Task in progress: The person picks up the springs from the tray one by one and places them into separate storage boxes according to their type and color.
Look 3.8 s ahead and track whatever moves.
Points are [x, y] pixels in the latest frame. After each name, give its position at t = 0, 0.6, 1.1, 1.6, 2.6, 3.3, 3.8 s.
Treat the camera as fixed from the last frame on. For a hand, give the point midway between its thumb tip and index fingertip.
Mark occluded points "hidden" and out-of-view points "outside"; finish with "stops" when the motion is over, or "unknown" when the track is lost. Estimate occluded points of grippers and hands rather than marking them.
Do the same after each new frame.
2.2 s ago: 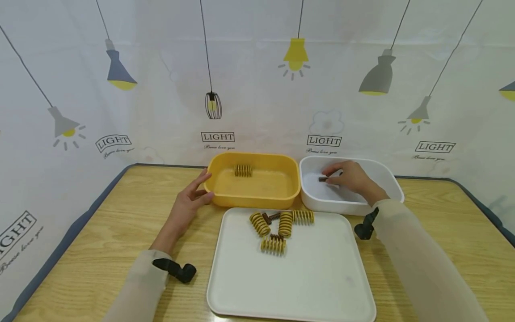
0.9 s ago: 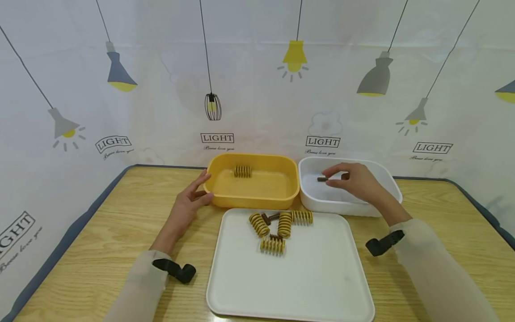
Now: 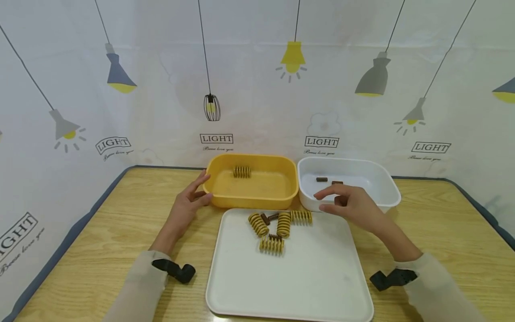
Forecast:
large yellow spring: [301, 216] [301, 216] [301, 216] [300, 224] [304, 232] [306, 232] [307, 226]
right hand: [316, 201] [308, 212] [303, 218] [301, 221] [303, 230] [303, 230] [304, 225]

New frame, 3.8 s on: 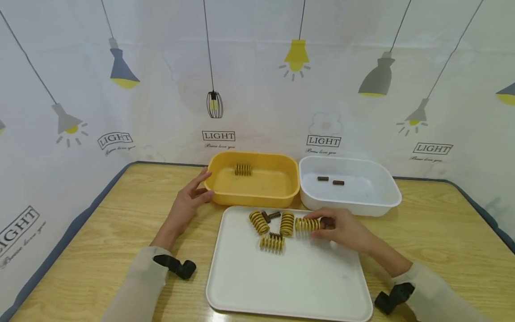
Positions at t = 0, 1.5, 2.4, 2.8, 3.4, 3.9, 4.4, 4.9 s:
large yellow spring: [307, 224] [285, 184] [267, 171] [264, 170] [262, 171] [261, 177] [261, 176] [260, 171]
right hand: [305, 223] [284, 186] [266, 171] [263, 170] [262, 171] [261, 175] [262, 171] [263, 167]

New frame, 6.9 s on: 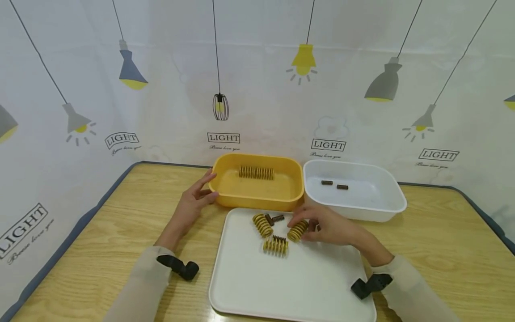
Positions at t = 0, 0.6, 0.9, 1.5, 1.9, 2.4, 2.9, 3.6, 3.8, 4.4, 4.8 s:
large yellow spring: [298, 231] [301, 233] [303, 233] [301, 232] [300, 219] [290, 200] [263, 185] [241, 178] [239, 177] [234, 183] [232, 184]
right hand: [294, 229] [295, 233] [295, 233] [296, 232] [296, 219] [286, 202] [262, 187] [241, 179] [239, 178] [234, 182] [232, 183]

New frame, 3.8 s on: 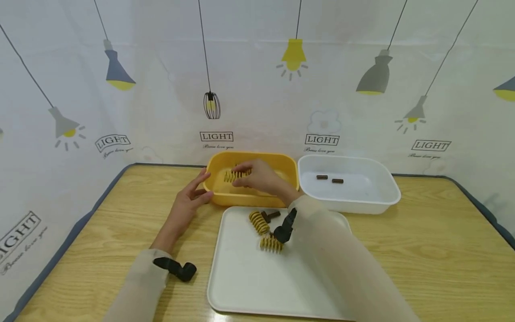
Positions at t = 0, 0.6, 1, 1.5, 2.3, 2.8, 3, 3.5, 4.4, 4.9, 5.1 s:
large yellow spring: [233, 176] [228, 182] [226, 183] [225, 183] [227, 175] stops
right hand: [233, 177] [229, 180] [227, 181] [229, 181] [231, 173] [238, 168] [246, 167] [264, 185] [277, 227] [275, 231] [277, 231]

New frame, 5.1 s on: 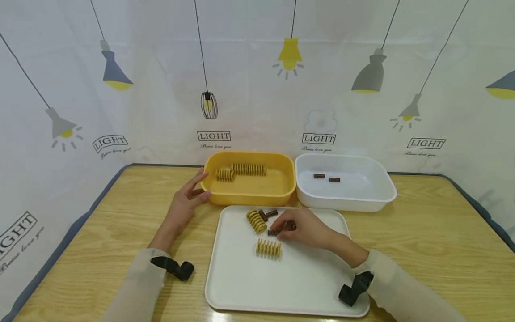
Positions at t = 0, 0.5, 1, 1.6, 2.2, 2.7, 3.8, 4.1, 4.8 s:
small brown spring: [274, 233] [283, 232] [286, 232] [297, 217] [338, 183] [332, 178] [325, 185] [324, 175] [324, 175]
right hand: [274, 230] [282, 229] [284, 230] [296, 216] [335, 185] [329, 179] [325, 186] [326, 179] [324, 179]

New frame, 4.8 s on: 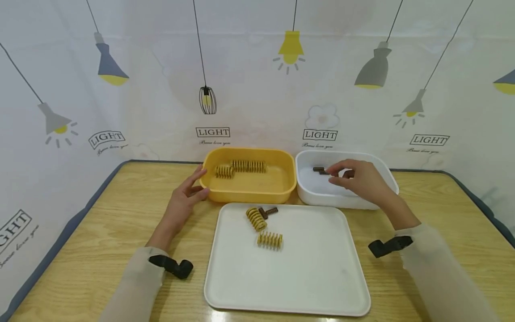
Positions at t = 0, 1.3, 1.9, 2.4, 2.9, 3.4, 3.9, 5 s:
large yellow spring: [270, 240] [270, 240] [270, 240] [270, 244] [270, 245] [271, 235] [269, 213] [253, 179]
right hand: [325, 177] [275, 231] [272, 238] [271, 242] [272, 243] [273, 234] [270, 213] [255, 179]

